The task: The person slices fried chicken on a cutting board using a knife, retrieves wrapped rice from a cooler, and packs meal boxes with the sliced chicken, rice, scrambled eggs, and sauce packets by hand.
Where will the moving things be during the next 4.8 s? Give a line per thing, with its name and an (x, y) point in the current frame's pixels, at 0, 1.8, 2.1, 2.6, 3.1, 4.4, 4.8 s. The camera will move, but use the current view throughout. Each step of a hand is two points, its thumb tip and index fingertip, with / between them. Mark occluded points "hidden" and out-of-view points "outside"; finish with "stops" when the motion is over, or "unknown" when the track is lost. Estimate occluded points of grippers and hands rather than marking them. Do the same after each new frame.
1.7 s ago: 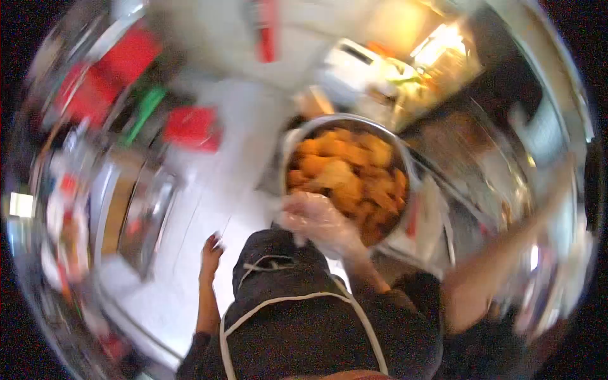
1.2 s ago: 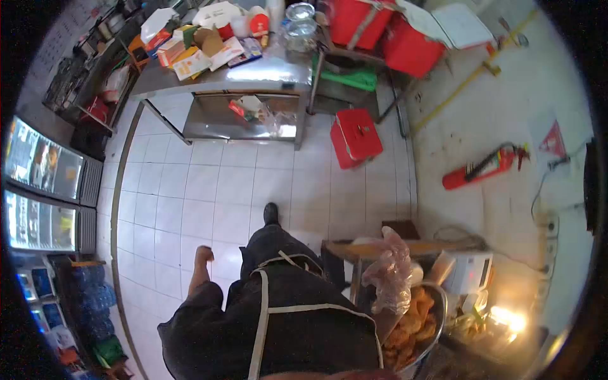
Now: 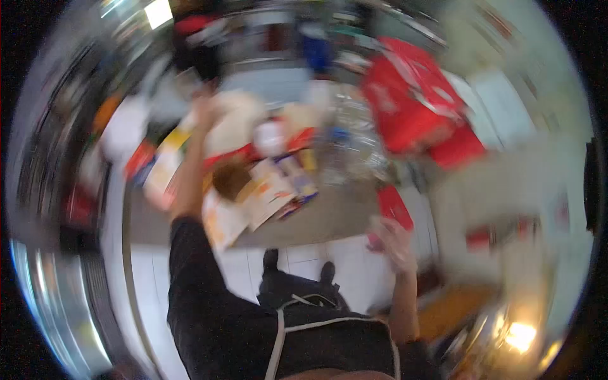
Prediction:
left hand: (222, 100)/(219, 84) (278, 83)/(280, 65) (412, 241)/(429, 223) outside outside outside outside
right hand: (375, 233)/(374, 221) (406, 318)/(397, 313) (410, 366)/(405, 359) outside outside outside outside

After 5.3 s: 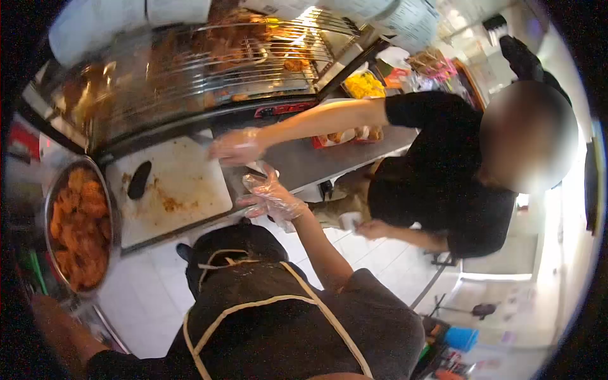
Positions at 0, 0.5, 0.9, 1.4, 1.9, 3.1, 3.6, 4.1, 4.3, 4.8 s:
small reddish fried chicken piece: hidden hidden hidden (49, 232) (66, 246) (66, 246) (152, 178) (43, 241) hidden hidden
golden fried chicken piece: hidden hidden (71, 191) (71, 191) (71, 191) (118, 163) (170, 204) stops
left hand: (176, 313)/(192, 286) (153, 346)/(150, 333) unknown
right hand: (254, 190)/(263, 165) (150, 196)/(139, 188) (69, 232)/(60, 199) (63, 194)/(65, 182) (95, 184)/(96, 156) (107, 182)/(109, 171) (179, 170)/(191, 162) (68, 206)/(73, 195) (73, 204)/(74, 200) (82, 245)/(74, 240)

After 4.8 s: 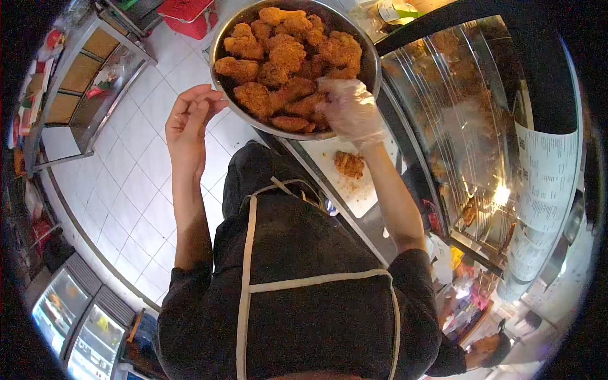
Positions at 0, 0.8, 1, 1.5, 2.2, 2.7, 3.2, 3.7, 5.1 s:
golden fried chicken piece: (349, 164) (349, 164) (356, 166) (386, 193) (371, 185) (356, 179) stops
dark brown fried chicken piece: (321, 107) (384, 149) (384, 149) (388, 156) (368, 165) (355, 161) stops
white-handled kitchen knife: (399, 201) (399, 201) (403, 188) (401, 193) (387, 189) (362, 184) (363, 178) (365, 179) (380, 185)
left hand: (199, 101)/(206, 87) (361, 190)/(368, 183) (352, 174)/(362, 160) (389, 176)/(401, 159) (368, 192)/(384, 162) (395, 153)/(397, 147) (390, 155)/(391, 150) (393, 157)/(392, 153) (395, 165)/(395, 162)
right hand: (326, 102)/(325, 85) (399, 171)/(404, 169) (397, 202)/(405, 195) (397, 221)/(403, 209) (371, 211)/(374, 208) (359, 208)/(360, 203) (358, 198)/(356, 197) (357, 202)/(357, 196) (371, 211)/(374, 205)

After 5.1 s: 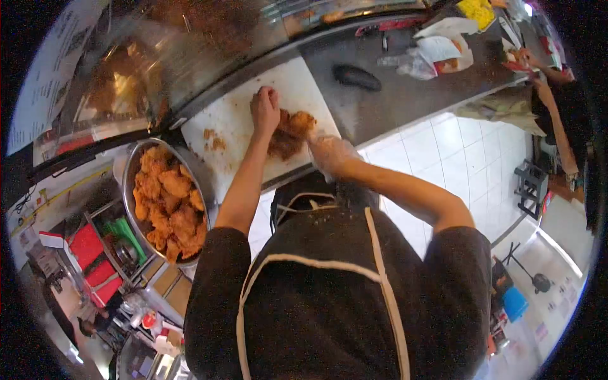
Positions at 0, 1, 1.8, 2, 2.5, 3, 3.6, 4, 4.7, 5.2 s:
white-handled kitchen knife: (290, 131) (312, 100) (270, 113) (273, 114) (278, 121) (270, 85) (276, 89) (276, 89) (276, 89) hidden
left hand: (275, 93)/(272, 93) (246, 128)/(245, 129) (283, 239)/(284, 244) (265, 153)/(265, 147) (271, 123)/(259, 108) (257, 323)/(244, 294) (255, 260)/(247, 250) unknown
right hand: (319, 151)/(318, 137) (333, 108)/(332, 102) (298, 140)/(295, 127) (298, 141)/(296, 133) (303, 143)/(299, 135) (296, 94)/(294, 88) (311, 142)/(311, 129) (374, 104)/(377, 88) (310, 68)/(315, 58) (217, 316)/(216, 312)

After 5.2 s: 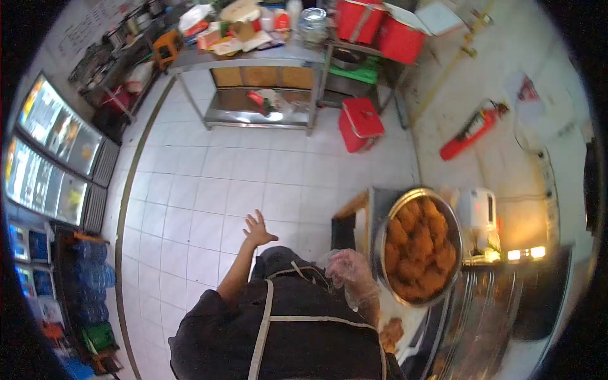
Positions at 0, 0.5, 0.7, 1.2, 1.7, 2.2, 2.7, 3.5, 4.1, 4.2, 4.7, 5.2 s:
stack of red and white meal boxes: (197, 20) (197, 20) (197, 20) (198, 14) (186, 7) (191, 47) stops
stack of blue and orange meal boxes: hidden hidden hidden hidden hidden (190, 24) (190, 4) (215, 13) (212, 16) (213, 18) (209, 26) (219, 19)
single blue and orange meal box: hidden hidden hidden hidden hidden hidden hidden hidden hidden hidden (223, 28) outside
left hand: (270, 235)/(253, 211) (241, 202)/(235, 197) (222, 175)/(205, 174) (198, 23)/(192, 18) (187, 15)/(188, 13) (192, 51)/(194, 51) outside (216, 6)/(222, 5) (215, 9)/(220, 5) (215, 9)/(220, 5) (215, 14)/(220, 7) (221, 7)/(225, 3)
right hand: (339, 265)/(337, 258) (331, 115)/(330, 118) (321, 68)/(321, 70) (270, 25)/(272, 29) outside (190, 14)/(191, 9) outside outside (220, 5)/(216, 3) (221, 9)/(217, 7) (220, 9)/(216, 8) outside

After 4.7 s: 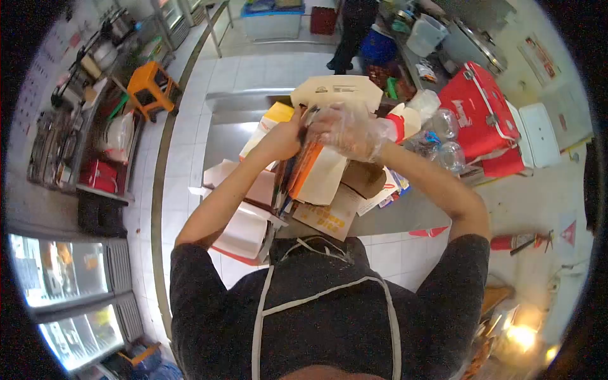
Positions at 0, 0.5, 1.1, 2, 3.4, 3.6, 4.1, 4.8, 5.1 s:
stack of blue and orange meal boxes: (286, 176) (324, 173) hidden hidden hidden hidden hidden hidden hidden
single blue and orange meal box: (316, 171) (333, 92) (442, 340) outside outside stops
left hand: (296, 137)/(298, 106) (322, 133)/(321, 104) outside/(481, 367) outside outside outside outside outside outside
right hand: (326, 147)/(311, 139) (473, 130)/(483, 107) outside outside outside outside outside stops

